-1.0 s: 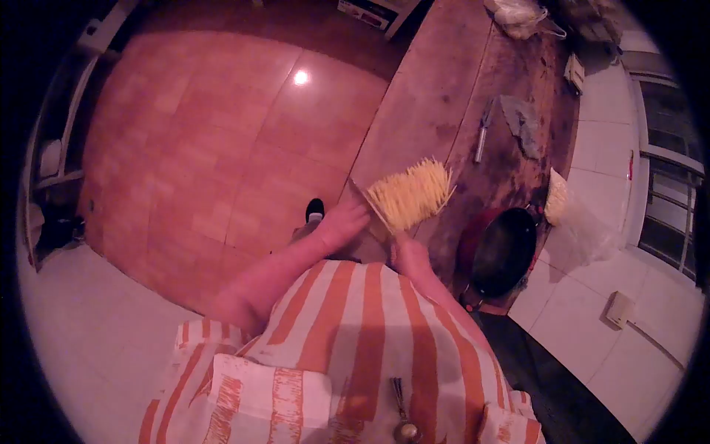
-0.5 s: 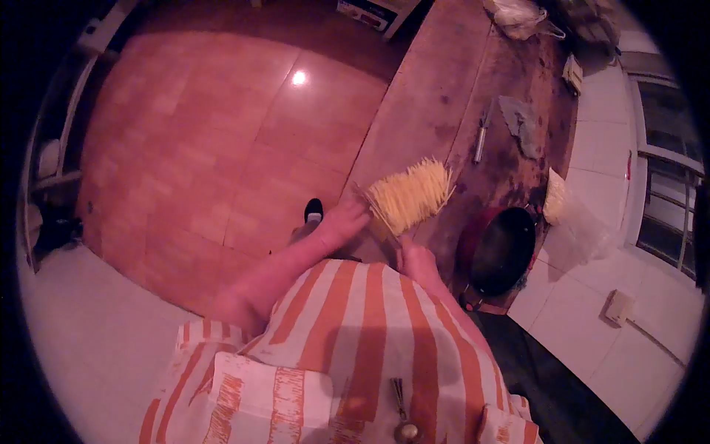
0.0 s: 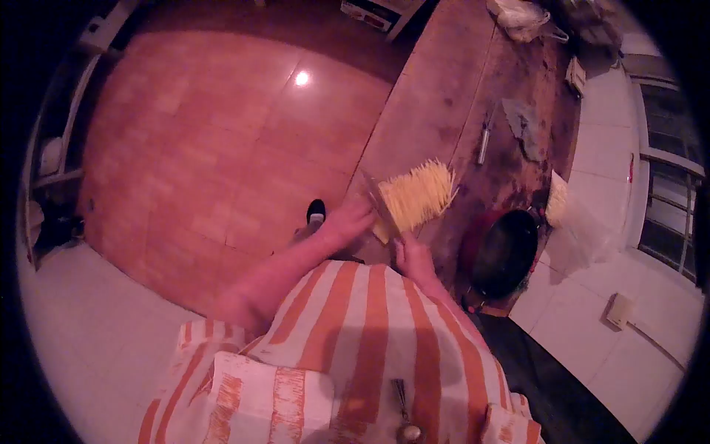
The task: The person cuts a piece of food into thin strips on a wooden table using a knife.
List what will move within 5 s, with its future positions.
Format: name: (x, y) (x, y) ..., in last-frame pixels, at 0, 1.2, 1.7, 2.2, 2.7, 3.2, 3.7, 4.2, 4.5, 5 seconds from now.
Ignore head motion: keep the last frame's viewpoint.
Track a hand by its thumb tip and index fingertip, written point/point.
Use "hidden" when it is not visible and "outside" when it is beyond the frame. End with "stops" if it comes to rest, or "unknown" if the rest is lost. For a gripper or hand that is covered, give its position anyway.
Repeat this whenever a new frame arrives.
right hand: (396, 242)/(401, 237) (402, 254)/(408, 251) (398, 254)/(404, 252) (396, 255)/(404, 254) (403, 256)/(406, 252) (399, 249)/(403, 246) (393, 242)/(396, 237) (396, 250)/(400, 244) (396, 241)/(399, 237) (390, 241)/(394, 237)

